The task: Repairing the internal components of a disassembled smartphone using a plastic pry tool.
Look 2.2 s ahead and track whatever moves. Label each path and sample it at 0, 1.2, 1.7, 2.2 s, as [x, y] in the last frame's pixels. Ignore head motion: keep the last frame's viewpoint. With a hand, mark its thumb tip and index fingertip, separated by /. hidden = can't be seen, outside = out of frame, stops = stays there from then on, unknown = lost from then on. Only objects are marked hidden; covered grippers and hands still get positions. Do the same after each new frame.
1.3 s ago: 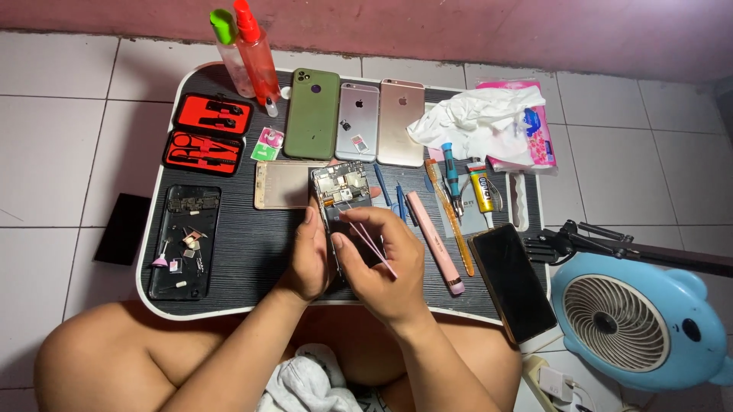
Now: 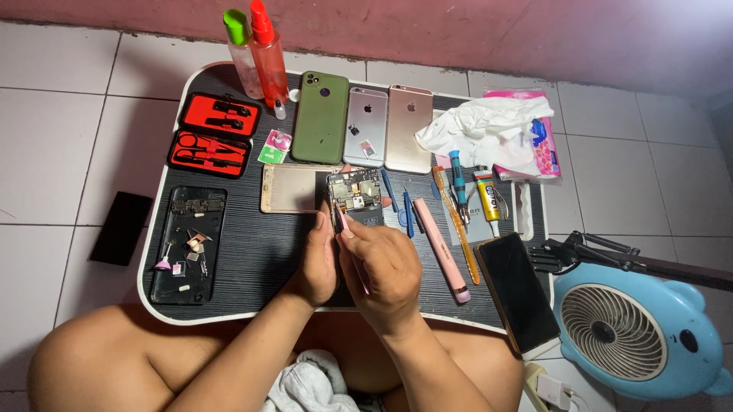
disassembled smartphone: [357, 212] [344, 204] [332, 210] [406, 239]
pink tweezers: [355, 254] [397, 231] [382, 229] [471, 255]
left hand: [316, 202]/[333, 162] [308, 202]/[340, 171] [294, 203]/[320, 161] [349, 205]/[378, 207]
right hand: [342, 241]/[341, 235] [338, 249]/[364, 225] [360, 251]/[346, 231] [438, 262]/[426, 259]

